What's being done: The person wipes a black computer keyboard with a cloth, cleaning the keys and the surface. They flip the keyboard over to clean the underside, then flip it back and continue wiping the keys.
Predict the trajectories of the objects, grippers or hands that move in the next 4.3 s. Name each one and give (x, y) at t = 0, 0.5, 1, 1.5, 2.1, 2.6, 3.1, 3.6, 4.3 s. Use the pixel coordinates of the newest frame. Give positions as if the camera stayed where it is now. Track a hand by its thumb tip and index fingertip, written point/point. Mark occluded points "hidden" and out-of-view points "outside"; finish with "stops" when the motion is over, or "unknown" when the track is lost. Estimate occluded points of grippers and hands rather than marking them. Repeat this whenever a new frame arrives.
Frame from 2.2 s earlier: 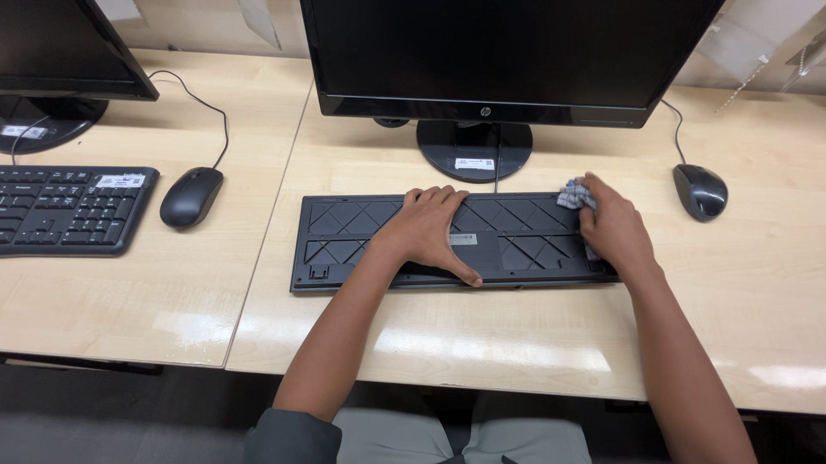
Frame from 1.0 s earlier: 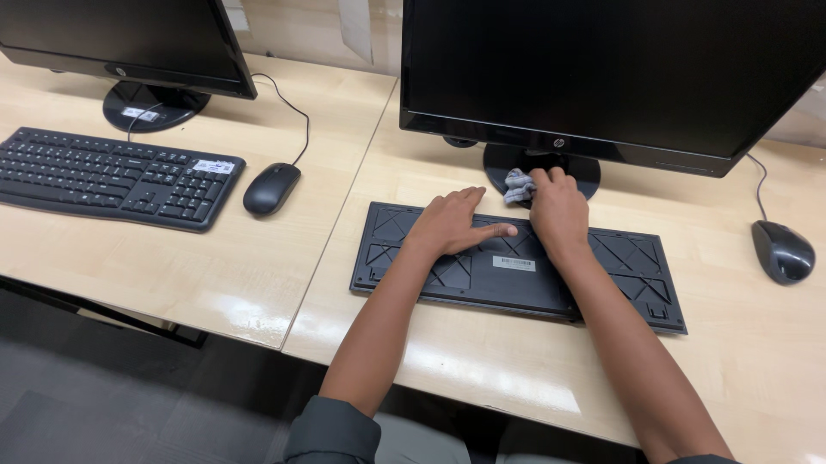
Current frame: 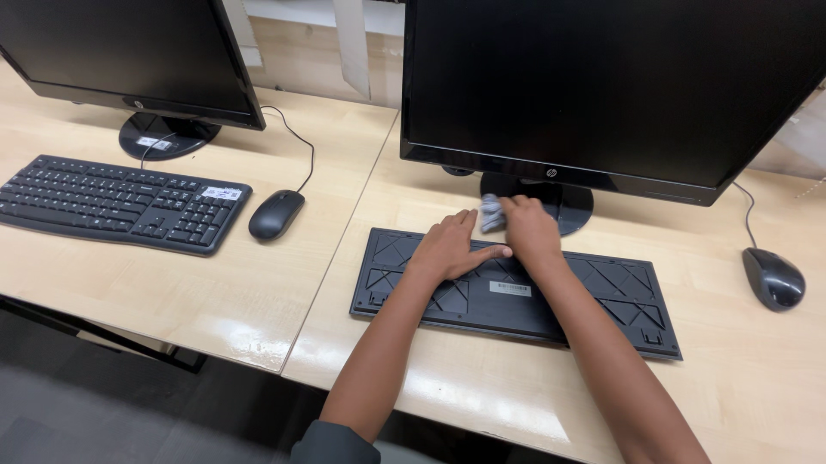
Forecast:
grey and blue checked cloth: (494, 214) (512, 217) (528, 218) (529, 228) (510, 260) (517, 269) (526, 261) (482, 279) (487, 270)
left hand: (512, 258)/(471, 211) (512, 257)/(473, 216) (515, 271)/(473, 217) (508, 287)/(473, 232) (504, 238)/(478, 244) (477, 244)/(478, 245) (475, 244)/(477, 246) (472, 244)/(475, 237) (471, 245)/(471, 239)
right hand: (515, 220)/(504, 198) (500, 227)/(496, 199) (524, 228)/(533, 209) (549, 224)/(537, 210) (518, 276)/(506, 259) (518, 283)/(513, 268) (523, 271)/(520, 249) (486, 296)/(474, 281) (493, 286)/(490, 272)

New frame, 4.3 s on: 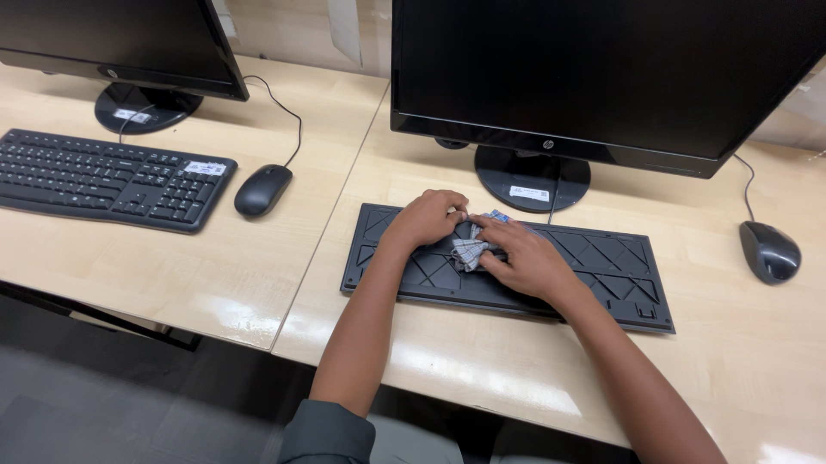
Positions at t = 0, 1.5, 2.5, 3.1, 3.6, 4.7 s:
grey and blue checked cloth: (478, 242) (489, 248) (491, 277) (466, 266) (469, 278) (443, 299)
left hand: (461, 217)/(462, 212) (462, 218)/(478, 210) (459, 219)/(468, 214) (429, 230)/(435, 224) stops
right hand: (484, 259)/(481, 244) (506, 266)/(490, 248) (507, 299)/(482, 280) (479, 277)/(461, 260) (477, 285)/(469, 272) (456, 307)/(454, 293)

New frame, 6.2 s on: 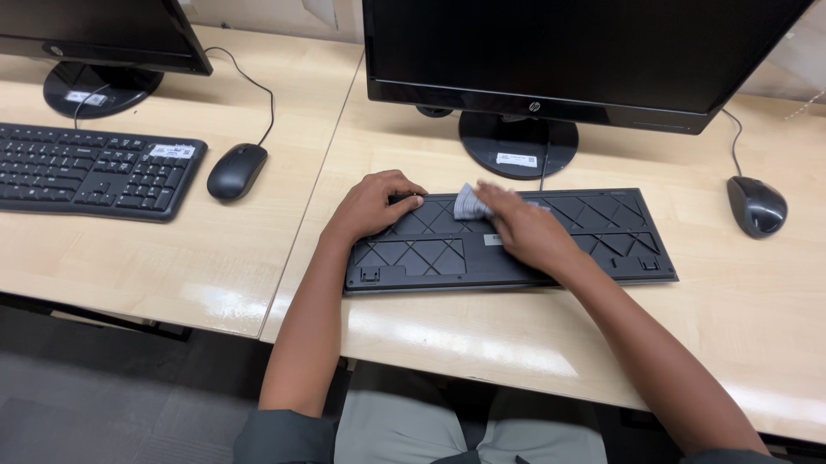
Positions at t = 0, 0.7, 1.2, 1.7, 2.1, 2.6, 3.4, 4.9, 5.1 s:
grey and blue checked cloth: (478, 205) (509, 237) (532, 219) (535, 226) (538, 224) (547, 207) (564, 193) (577, 234) (584, 203)
left hand: (421, 201)/(422, 196) (417, 200)/(418, 191) (502, 297)/(506, 184) (495, 296)/(498, 186) (519, 276)/(505, 178) (519, 195)/(517, 189) (528, 200)/(511, 179) (522, 290)/(508, 189) (521, 290)/(508, 190)
right hand: (495, 215)/(477, 186) (524, 250)/(499, 225) (541, 236)/(522, 214) (551, 248)/(521, 230) (557, 241)/(529, 224) (556, 241)/(560, 181) (566, 204)/(568, 172) (580, 245)/(560, 217) (585, 205)/(575, 181)

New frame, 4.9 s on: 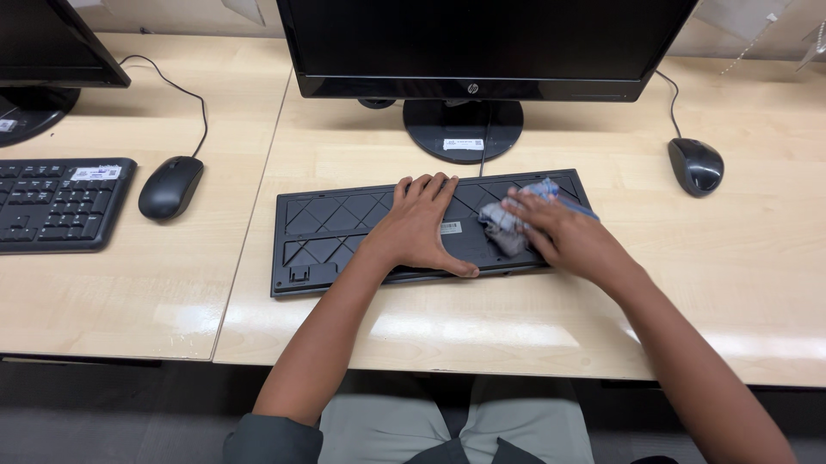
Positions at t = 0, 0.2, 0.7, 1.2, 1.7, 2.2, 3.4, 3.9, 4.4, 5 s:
black computer keyboard: (438, 229) (439, 229) (437, 228) (437, 229) (438, 230) (439, 228) (440, 232) (439, 231) (436, 235) (469, 232)
grey and blue checked cloth: (519, 218) (523, 185) (534, 196) (561, 231) (544, 228) (521, 227) (526, 189) (563, 213) (512, 256) (546, 252)
left hand: (469, 282)/(448, 179) (468, 282)/(448, 181) (468, 281)/(448, 180) (469, 282)/(448, 180) (470, 282)/(448, 181) (469, 281)/(447, 179) (471, 283)/(449, 181) (470, 285)/(449, 182) (465, 270)/(435, 173) (427, 199)/(416, 184)
right hand: (522, 228)/(501, 203) (524, 188)/(513, 164) (547, 208)/(530, 182) (571, 245)/(549, 226) (551, 249)/(536, 233) (527, 239)/(511, 222) (544, 197)/(526, 177) (580, 230)/(560, 210) (513, 277)/(487, 260) (535, 292)/(524, 256)

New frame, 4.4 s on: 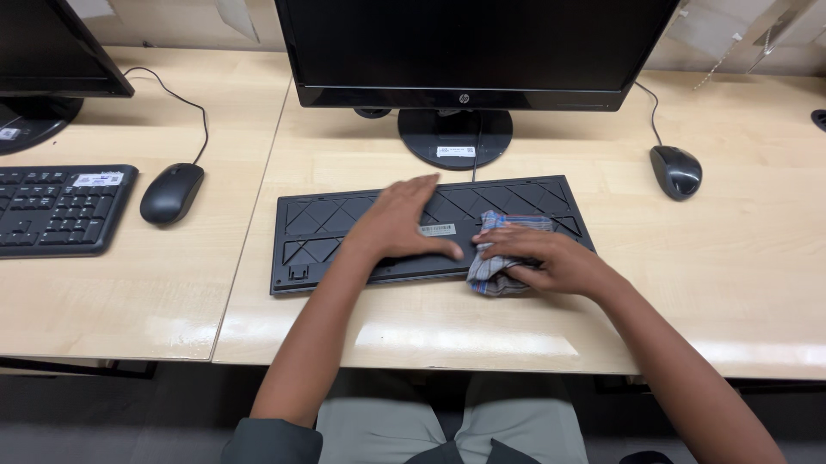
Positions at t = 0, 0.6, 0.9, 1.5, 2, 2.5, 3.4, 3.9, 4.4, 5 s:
black computer keyboard: (432, 232) (464, 231) (480, 230) stops
grey and blue checked cloth: (505, 253) (537, 249) (531, 249) (422, 248) (420, 252) (408, 234) (362, 213) (377, 186) (390, 189) (424, 190)
left hand: (460, 265)/(431, 176) (423, 200)/(413, 186) (420, 194)/(413, 184) (357, 163)/(374, 177) (318, 152)/(364, 165) (279, 155)/(350, 151) (284, 156)/(348, 149) (286, 160)/(333, 141) (314, 163)/(332, 141) (331, 164)/(345, 144)
right hand: (506, 272)/(481, 256) (527, 288)/(516, 253) (530, 286)/(506, 256) (415, 292)/(380, 256) (424, 294)/(384, 253) (409, 265)/(388, 214) (361, 231)/(350, 189) (385, 203)/(384, 178) (407, 200)/(396, 176) (440, 209)/(434, 171)

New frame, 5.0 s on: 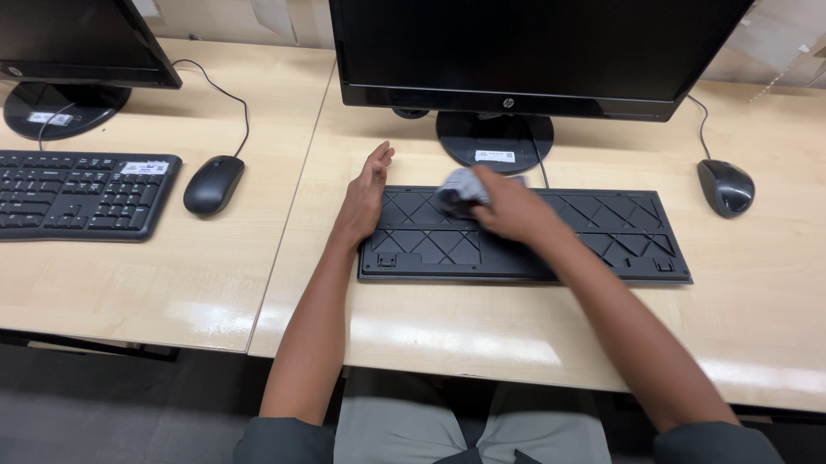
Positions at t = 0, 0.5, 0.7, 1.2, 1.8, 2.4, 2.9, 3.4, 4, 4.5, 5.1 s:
black computer keyboard: (521, 233) (520, 233) (520, 233) (520, 232) (520, 233) (521, 234) (523, 234) (521, 233) (518, 232) (536, 218) (536, 197)
grey and blue checked cloth: (463, 192) (478, 196) (562, 186) (557, 185) (632, 176) (608, 198) (559, 211) (512, 228) (595, 178) (633, 146) (653, 189)
left hand: (377, 163)/(386, 143) (399, 166)/(402, 158) (405, 170)/(404, 163) (407, 171)/(412, 187) (421, 182)/(409, 193) (418, 187)/(411, 189) (419, 189)/(412, 189) (420, 189)/(414, 188) (422, 197)/(407, 193) (401, 150)/(395, 146) (327, 155)/(351, 165)
right hand: (479, 212)/(475, 173) (493, 212)/(483, 174) (566, 199)/(570, 163) (565, 199)/(570, 180) (629, 184)/(644, 179) (615, 215)/(629, 185) (575, 234)/(566, 191) (528, 259)/(505, 214) (593, 190)/(602, 169) (622, 155)/(640, 143) (649, 152)/(671, 169)

